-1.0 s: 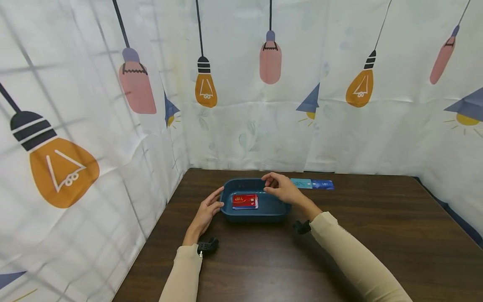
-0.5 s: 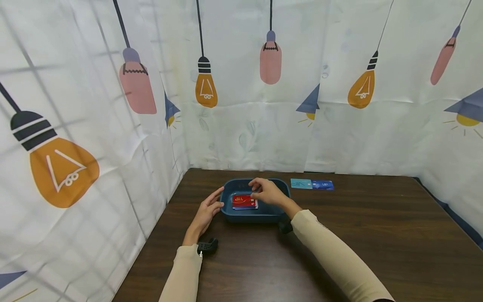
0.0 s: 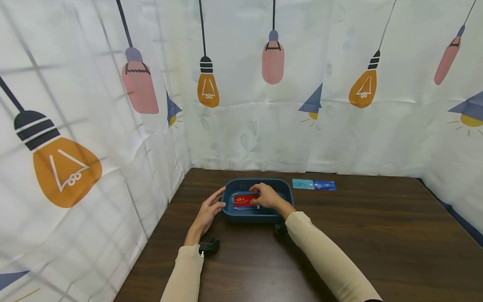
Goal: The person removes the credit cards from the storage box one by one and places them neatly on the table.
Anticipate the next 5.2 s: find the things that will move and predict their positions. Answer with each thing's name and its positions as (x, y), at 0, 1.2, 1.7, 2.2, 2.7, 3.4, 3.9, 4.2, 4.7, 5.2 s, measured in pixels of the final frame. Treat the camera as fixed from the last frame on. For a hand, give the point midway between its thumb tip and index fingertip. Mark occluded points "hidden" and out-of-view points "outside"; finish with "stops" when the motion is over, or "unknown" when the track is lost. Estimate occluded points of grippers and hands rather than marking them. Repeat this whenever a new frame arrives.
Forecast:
red VIP card: (245, 200) (245, 200) (245, 199) (245, 197) (245, 196) (245, 194) (247, 190) (251, 188) (258, 185) (265, 186)
right hand: (242, 199) (244, 202) (243, 200) (243, 196) (243, 194) (243, 190) (246, 187) (250, 185) (257, 183) (266, 185)

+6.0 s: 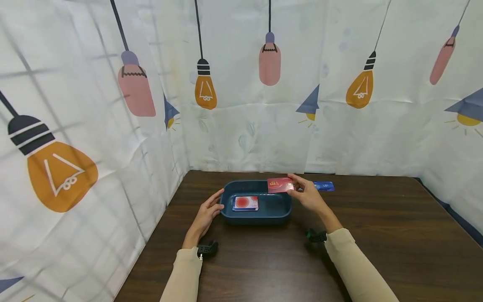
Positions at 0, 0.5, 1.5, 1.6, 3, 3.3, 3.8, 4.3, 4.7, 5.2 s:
red VIP card: (281, 185) (287, 183) (301, 182) (302, 183) (304, 195) stops
right hand: (281, 183) (289, 181) (302, 182) (304, 183) (305, 195) stops

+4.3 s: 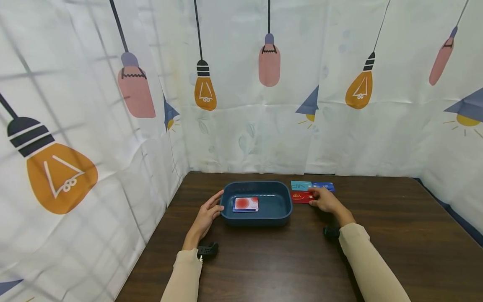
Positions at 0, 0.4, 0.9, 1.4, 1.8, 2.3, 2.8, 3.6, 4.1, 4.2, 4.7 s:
right hand: (303, 198) (304, 198) (304, 197) (304, 197) (304, 196) (304, 193) (279, 182) (246, 191) (240, 196) (240, 198) (243, 204)

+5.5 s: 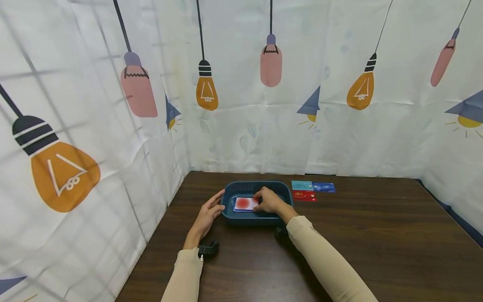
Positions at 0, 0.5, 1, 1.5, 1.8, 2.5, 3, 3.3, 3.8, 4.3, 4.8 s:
white card with red spot: (247, 203) (247, 203) (247, 201) (247, 199) (247, 197) (248, 191) (253, 188) (259, 186) (266, 185) (274, 187) (286, 186)
right hand: (245, 207) (245, 206) (245, 202) (245, 199) (245, 196) (247, 189) (253, 185) (259, 184) (267, 184) (276, 186) (287, 186)

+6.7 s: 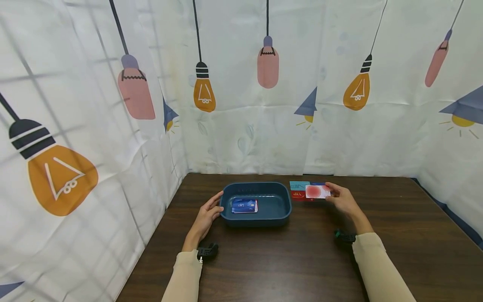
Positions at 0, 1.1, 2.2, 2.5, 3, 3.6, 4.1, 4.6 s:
white card with red spot: (318, 192) (328, 199) (329, 199) (329, 199) (327, 198) stops
right hand: (320, 192) (332, 199) (332, 200) (332, 200) (330, 200) stops

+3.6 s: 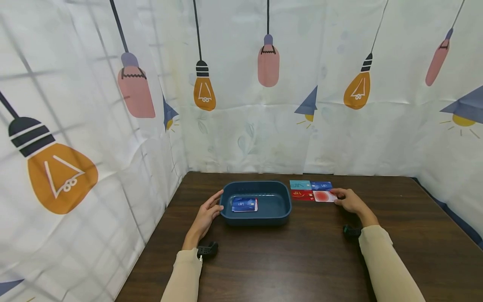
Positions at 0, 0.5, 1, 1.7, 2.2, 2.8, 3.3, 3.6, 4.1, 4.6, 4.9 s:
right hand: (328, 198) (328, 198) (328, 197) (323, 189) (281, 182) (249, 189) (242, 195) (242, 199) (242, 202) (244, 205) (243, 206)

